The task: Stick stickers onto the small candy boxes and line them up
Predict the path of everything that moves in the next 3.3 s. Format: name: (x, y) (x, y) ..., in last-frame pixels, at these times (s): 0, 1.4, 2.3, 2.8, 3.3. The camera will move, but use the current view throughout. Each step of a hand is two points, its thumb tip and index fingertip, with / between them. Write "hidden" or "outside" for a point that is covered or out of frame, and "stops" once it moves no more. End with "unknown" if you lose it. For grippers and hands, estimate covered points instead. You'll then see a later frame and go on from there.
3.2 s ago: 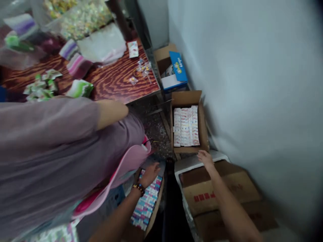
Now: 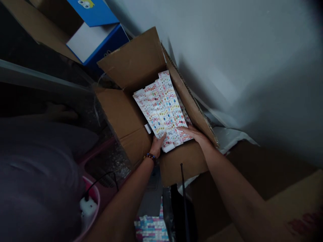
right hand: (178, 128)/(179, 126) (179, 129)/(175, 131) (180, 127)/(173, 130) (179, 128)/(173, 133) unknown

